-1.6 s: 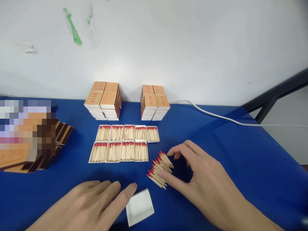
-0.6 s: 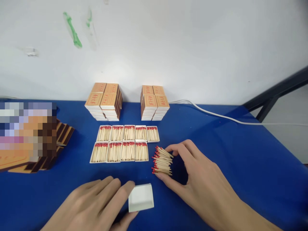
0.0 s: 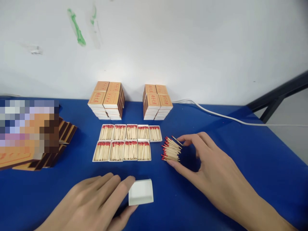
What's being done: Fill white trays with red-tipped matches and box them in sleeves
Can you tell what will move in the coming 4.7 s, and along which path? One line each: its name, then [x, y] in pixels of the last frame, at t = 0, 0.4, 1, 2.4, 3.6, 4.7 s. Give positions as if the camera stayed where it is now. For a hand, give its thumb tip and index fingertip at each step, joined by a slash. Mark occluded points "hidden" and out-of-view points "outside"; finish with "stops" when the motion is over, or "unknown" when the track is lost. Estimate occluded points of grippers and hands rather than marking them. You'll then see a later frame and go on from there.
white matchbox tray: [141, 192] [142, 193] [142, 192] [147, 193] [142, 188] [148, 201]
small bunch of red-tipped matches: hidden hidden [171, 161] [147, 198] [140, 187] hidden
left hand: [132, 200]/[134, 179] [136, 200]/[136, 180] [134, 202]/[134, 182] [142, 199]/[140, 187] [132, 191]/[133, 182] [139, 203]/[140, 194]
right hand: [170, 155]/[178, 142] [174, 158]/[174, 157] [177, 162]/[175, 167] [156, 196]/[152, 197] [164, 174]/[166, 177] [164, 200]/[156, 208]

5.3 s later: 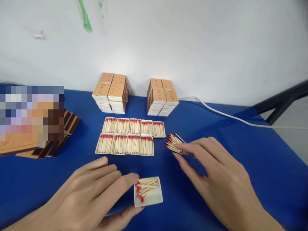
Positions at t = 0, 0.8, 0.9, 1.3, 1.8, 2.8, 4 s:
small bunch of red-tipped matches: [174, 149] [169, 154] [166, 157] [147, 194] [149, 194] hidden hidden
small bunch of red-tipped matches: hidden hidden hidden hidden hidden [173, 150] [150, 187]
left hand: [133, 197]/[136, 179] [139, 194]/[140, 178] [139, 193]/[140, 178] [141, 194]/[141, 181] [142, 195]/[142, 182] [136, 194]/[137, 180] [143, 194]/[142, 181]
right hand: [180, 153]/[178, 151] [179, 157]/[176, 160] [178, 160]/[173, 164] [156, 195]/[149, 198] [160, 192]/[160, 200] [176, 152]/[178, 154] [160, 186]/[156, 192]

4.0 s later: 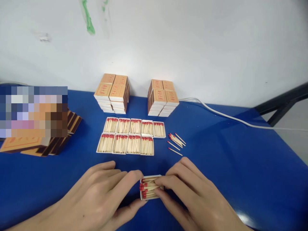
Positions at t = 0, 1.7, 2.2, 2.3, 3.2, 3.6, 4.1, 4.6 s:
white matchbox tray: [151, 187] [154, 180] [155, 178] [155, 178] [152, 192] [152, 190] [156, 178] [155, 179]
small bunch of red-tipped matches: [151, 186] [154, 177] [154, 175] [155, 174] hidden hidden hidden hidden
left hand: [144, 192]/[143, 180] [129, 196]/[145, 178] [134, 201]/[150, 183] [134, 201]/[150, 182] [142, 195]/[145, 184] [143, 193]/[146, 184] [136, 190]/[138, 166] [136, 190]/[139, 167]
right hand: [160, 185]/[156, 191] [160, 174]/[160, 182] [161, 175]/[158, 178] [160, 175]/[158, 176] [150, 190]/[152, 188] [146, 208]/[152, 189] [158, 184]/[156, 172] [155, 186]/[152, 173]

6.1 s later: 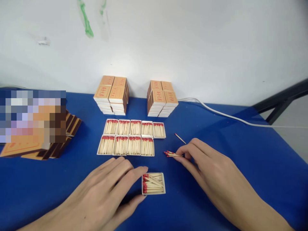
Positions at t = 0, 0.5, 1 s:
pile of red-tipped matches: [172, 155] [172, 152] [164, 167]
left hand: [139, 190]/[150, 177] [138, 190]/[146, 172] [138, 191]/[145, 170]
right hand: [177, 155]/[177, 159] [176, 152]/[179, 158] [167, 166]/[171, 172]

